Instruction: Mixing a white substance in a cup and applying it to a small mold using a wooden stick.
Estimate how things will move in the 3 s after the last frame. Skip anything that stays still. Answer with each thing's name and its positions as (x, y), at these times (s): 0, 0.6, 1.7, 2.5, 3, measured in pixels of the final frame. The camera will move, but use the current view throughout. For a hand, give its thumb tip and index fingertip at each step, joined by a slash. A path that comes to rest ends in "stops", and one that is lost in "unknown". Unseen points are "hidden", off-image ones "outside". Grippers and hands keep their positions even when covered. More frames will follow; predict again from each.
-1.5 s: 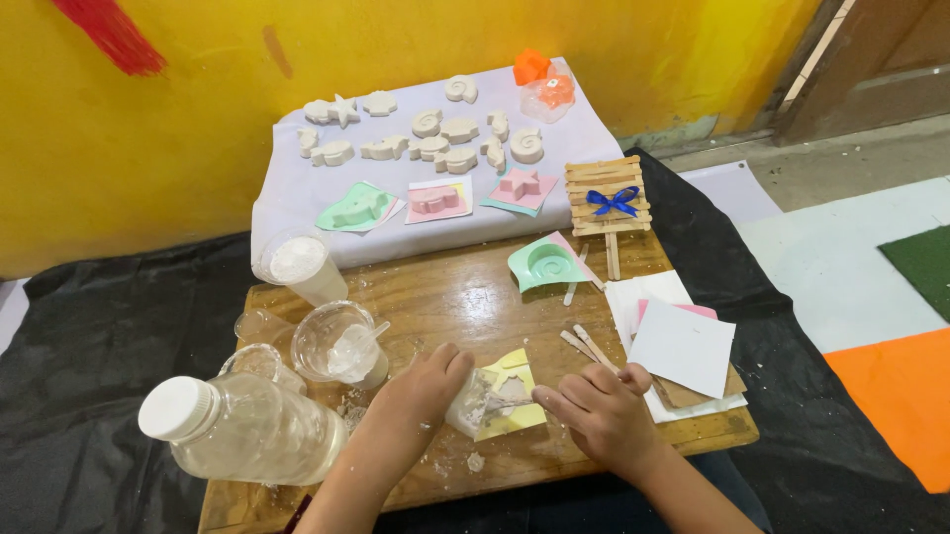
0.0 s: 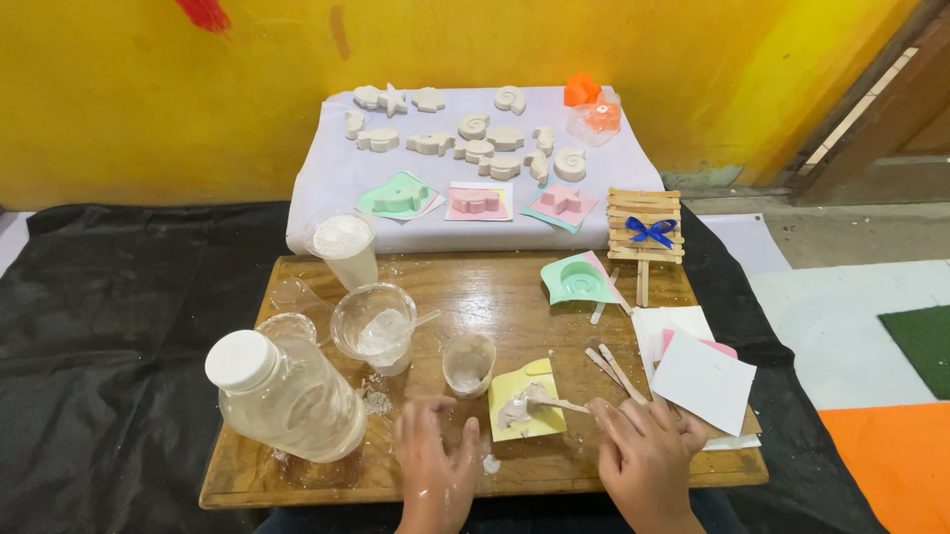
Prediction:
wooden stick coated in white paste: (561, 403) (546, 418) (542, 429) (546, 425) (551, 416)
left hand: (476, 418)/(455, 407) (496, 428)/(497, 433) stops
right hand: (628, 434)/(594, 408) (605, 448)/(572, 425) (612, 440)/(567, 430) (627, 439)/(577, 426) (630, 449)/(584, 416)

